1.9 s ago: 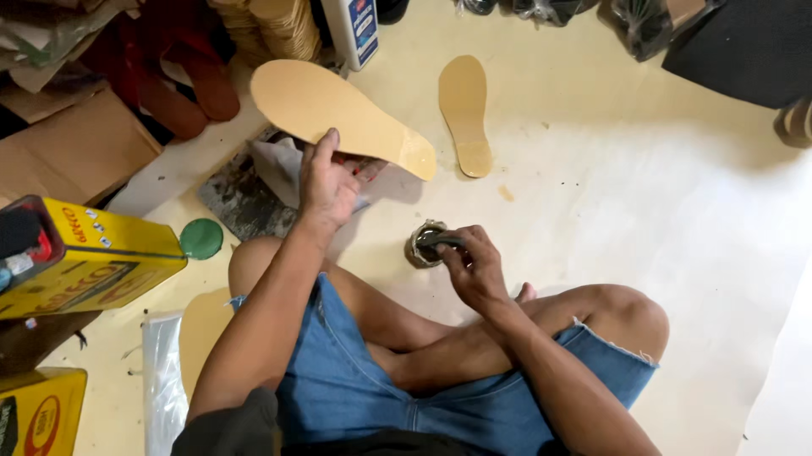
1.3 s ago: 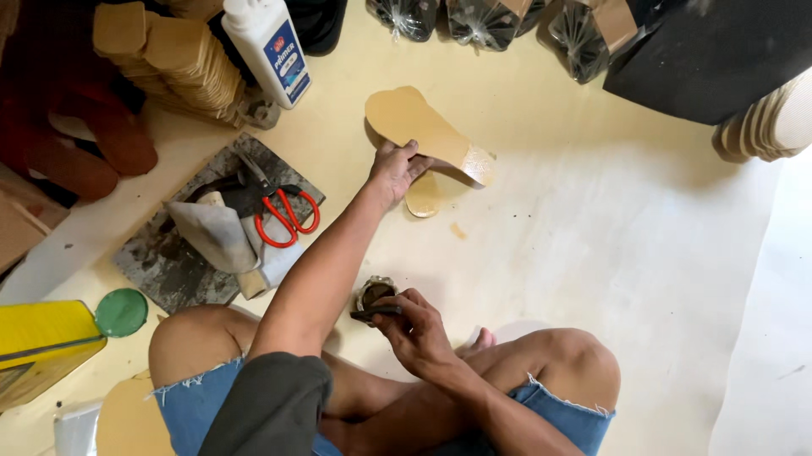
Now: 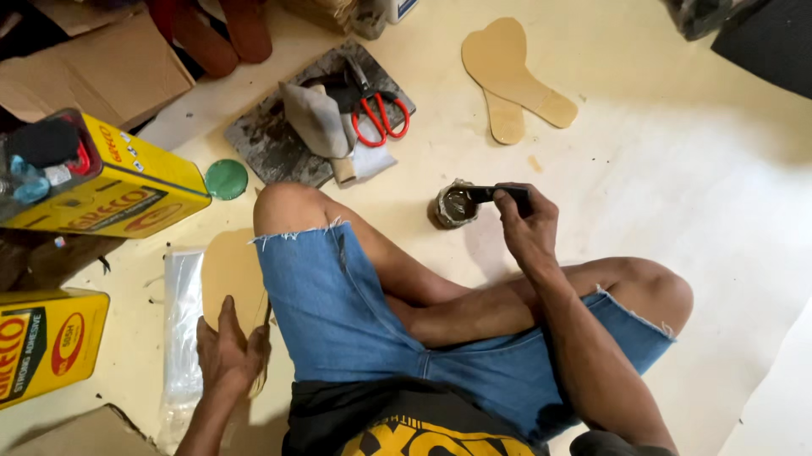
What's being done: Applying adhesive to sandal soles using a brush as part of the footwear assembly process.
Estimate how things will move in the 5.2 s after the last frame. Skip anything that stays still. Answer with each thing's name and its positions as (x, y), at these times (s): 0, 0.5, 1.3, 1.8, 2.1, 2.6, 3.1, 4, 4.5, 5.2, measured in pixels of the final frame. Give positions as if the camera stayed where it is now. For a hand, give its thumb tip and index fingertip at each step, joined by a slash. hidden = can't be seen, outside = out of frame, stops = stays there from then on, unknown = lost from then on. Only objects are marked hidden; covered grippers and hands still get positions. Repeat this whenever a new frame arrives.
tan sandal sole: (235, 289) (238, 312) (252, 214) (320, 187) (334, 190) (331, 193) (326, 190) (329, 183) stops
black glue brush: (496, 194) (469, 186) (490, 202) (495, 227) (454, 256) (445, 288) (456, 284) (474, 266) (469, 265) (455, 271)
left hand: (259, 326)/(225, 298) (237, 343)/(190, 326) (231, 259)/(266, 218) (352, 248)/(348, 187) (371, 263)/(361, 186) (372, 276)/(366, 196) (373, 281)/(369, 199) (374, 282)/(365, 207) (375, 275)/(366, 192) (382, 268)/(375, 192)
right hand: (501, 192)/(497, 191) (469, 189)/(474, 189) (487, 204)/(487, 201) (500, 223)/(489, 220) (449, 259)/(452, 253) (447, 283)/(442, 284) (451, 278)/(453, 273) (470, 264)/(480, 262) (468, 262)/(467, 262) (447, 272)/(448, 273)

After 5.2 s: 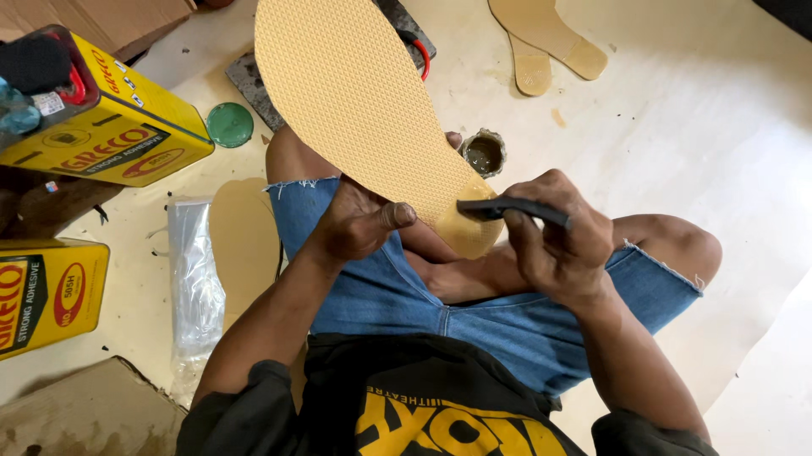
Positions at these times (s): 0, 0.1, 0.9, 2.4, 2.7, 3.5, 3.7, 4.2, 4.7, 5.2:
tan sandal sole: (368, 117) (370, 114) (361, 115) (360, 101) (371, 93) (373, 110) (388, 112) (334, 93) (295, 89) (307, 92)
black glue brush: (513, 208) (491, 233) (485, 232) (502, 186) (453, 253) (492, 219) (455, 206) (482, 216) (459, 198) (440, 217)
left hand: (420, 209)/(417, 123) (425, 207)/(414, 117) (421, 207)/(398, 117) (371, 155)/(388, 110) (376, 144)/(390, 101) (342, 144)/(380, 101) (355, 145)/(393, 105) (318, 130)/(350, 98) (311, 136)/(321, 116) (326, 144)/(338, 106)
right hand: (503, 209)/(504, 210) (484, 226)/(487, 220) (484, 228)/(481, 223) (503, 178)/(503, 182) (450, 245)/(440, 241) (483, 219)/(486, 210) (460, 207)/(449, 195) (482, 214)/(487, 213) (464, 201)/(467, 195) (434, 217)/(429, 207)

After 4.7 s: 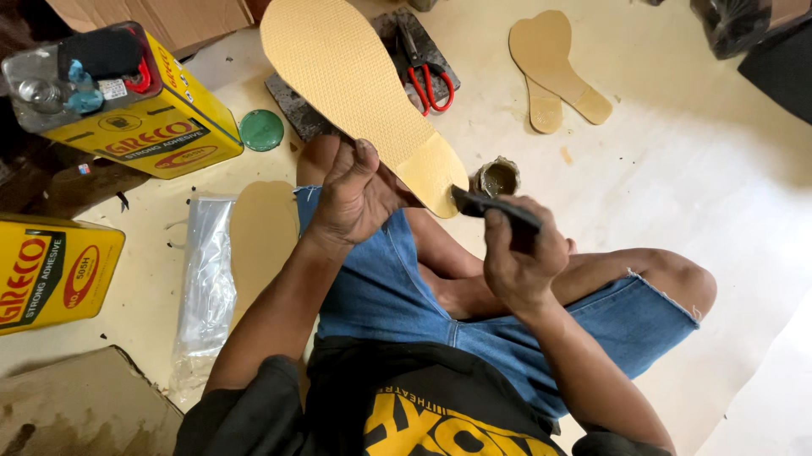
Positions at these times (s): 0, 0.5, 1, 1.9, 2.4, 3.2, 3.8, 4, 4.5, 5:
tan sandal sole: (360, 99) (369, 103) (368, 108) (325, 121) (364, 127) (400, 137) (398, 140) (414, 144) (400, 128) (392, 93)
black glue brush: (496, 208) (479, 223) (503, 191) (523, 179) (516, 197) (501, 224) (466, 276) (486, 238) (496, 218) (497, 226)
left hand: (367, 141)/(379, 124) (379, 149)/(392, 118) (384, 153)/(389, 132) (364, 170)/(350, 132) (383, 170)/(374, 129) (408, 178)/(415, 144) (378, 154)/(408, 125) (395, 169)/(423, 137) (379, 148)/(414, 116) (406, 142)/(409, 114)
right hand: (501, 210)/(504, 206) (473, 222)/(469, 213) (507, 186)/(499, 186) (515, 180)/(517, 180) (518, 195)/(513, 195) (497, 224)/(490, 215) (470, 273)/(447, 277) (493, 239)/(479, 233) (490, 225)/(486, 216) (491, 231)/(491, 226)

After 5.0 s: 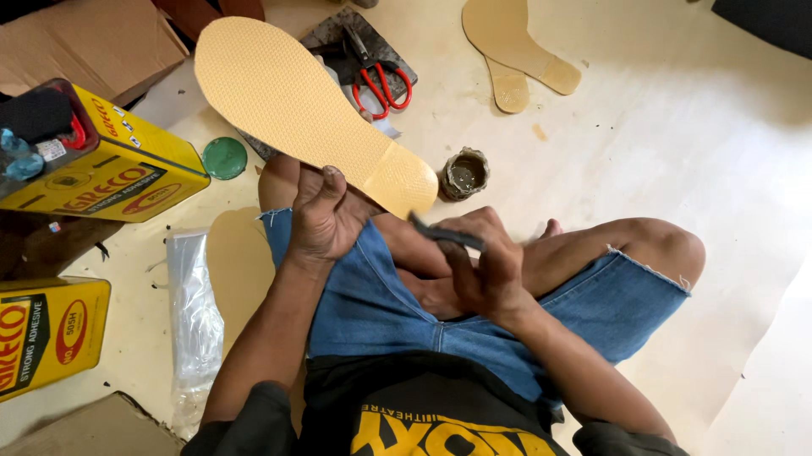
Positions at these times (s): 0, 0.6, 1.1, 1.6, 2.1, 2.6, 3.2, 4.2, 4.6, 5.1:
tan sandal sole: (518, 48) (518, 48) (518, 48) (518, 48) (518, 48) (531, 63) (519, 100) (526, 97) stops
tan sandal sole: (311, 114) (365, 105) (490, 28) (517, 23) (518, 30) (526, 27) (515, 70) (505, 74) stops
tan sandal sole: (506, 80) (506, 80) (506, 80) (506, 80) (506, 80) (517, 81) (510, 125) stops
black glue brush: (447, 233) (584, 139) (648, 122) (629, 122) (615, 124) (621, 125) (659, 119) (589, 145) (395, 107) (396, 51)
clear plastic bag: (194, 319) (194, 319) (194, 319) (194, 319) (194, 319) (194, 319) (194, 319) (194, 319) (166, 334) (189, 314)
left hand: (338, 161)/(333, 132) (352, 124)/(362, 105) (483, 40)/(489, 51) (510, 32)/(504, 36) (502, 50)/(488, 61) (509, 43)/(491, 53) (492, 86)/(478, 99) (224, 275)/(220, 257) (196, 388)/(184, 373) (217, 386)/(200, 375)
right hand: (442, 238)/(441, 234) (586, 137)/(581, 140) (652, 119)/(645, 121) (635, 119)/(624, 120) (621, 120)/(610, 121) (628, 121)/(617, 121) (664, 114)/(659, 119) (582, 157)/(593, 142) (394, 121)/(388, 97) (367, 74)/(404, 42)

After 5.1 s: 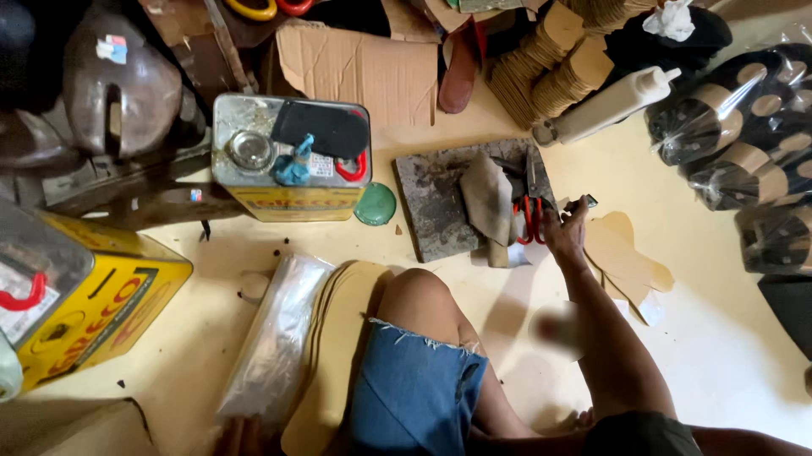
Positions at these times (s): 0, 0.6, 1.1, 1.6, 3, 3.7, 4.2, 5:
tan sandal sole: (339, 348) (339, 348) (339, 348) (339, 348) (351, 336) (349, 371) (465, 334) (534, 351)
black glue brush: (580, 205) (568, 207) (675, 283) (656, 331) (632, 338) (674, 360) (605, 376) (655, 432)
small open glue jar: (557, 329) (557, 329) (557, 329) (575, 328) (585, 359) (639, 410) stops
clear plastic bag: (275, 342) (273, 343) (287, 354) (378, 404) stops
left hand: (274, 442)/(253, 418) (279, 431)/(258, 420) (271, 446)/(266, 422) (451, 454)/(444, 438) (372, 390)/(351, 344) (371, 399)/(367, 367) (485, 379)/(504, 351) (578, 421)/(584, 359)
right hand: (548, 208)/(583, 199) (544, 210)/(567, 197) (632, 302)/(671, 270) (597, 367)/(652, 323) (562, 372)/(630, 333) (620, 385)/(678, 355) (601, 381)/(600, 375) (665, 427)/(651, 417)

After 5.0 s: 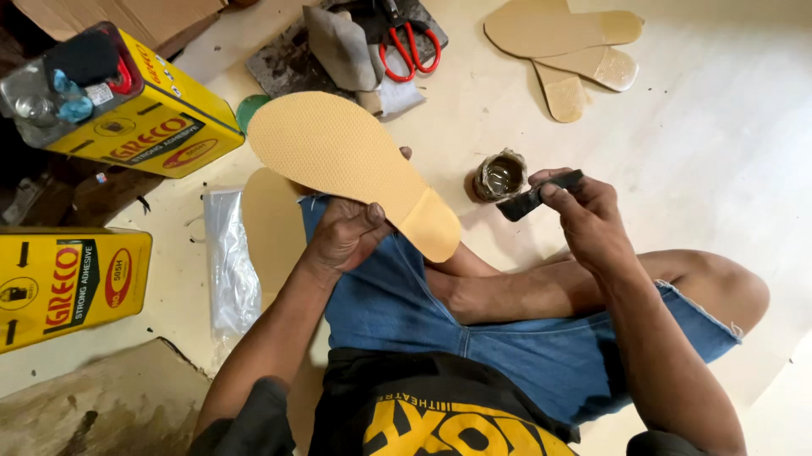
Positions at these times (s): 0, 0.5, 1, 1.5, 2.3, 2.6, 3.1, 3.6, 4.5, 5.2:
tan sandal sole: (353, 170) (351, 181) (352, 186) (360, 189) (361, 189) (365, 190) (367, 189) (365, 184) (360, 175) (361, 174)
black glue brush: (539, 194) (474, 255) (487, 244) (507, 231) (512, 232) (514, 230) (508, 239) (508, 235) (472, 267) (493, 243)
left hand: (387, 209)/(389, 151) (407, 235)/(397, 165) (408, 247)/(397, 172) (408, 254)/(401, 175) (411, 258)/(407, 176) (409, 260)/(413, 182) (413, 250)/(412, 176) (417, 246)/(411, 171) (424, 230)/(414, 167) (420, 227)/(412, 163)
right hand: (545, 183)/(532, 181) (468, 251)/(466, 242) (483, 237)/(483, 237) (505, 228)/(502, 220) (512, 228)/(515, 225) (515, 229)/(516, 223) (504, 234)/(503, 234) (505, 231)/(501, 229) (465, 265)/(466, 257) (495, 242)/(491, 235)

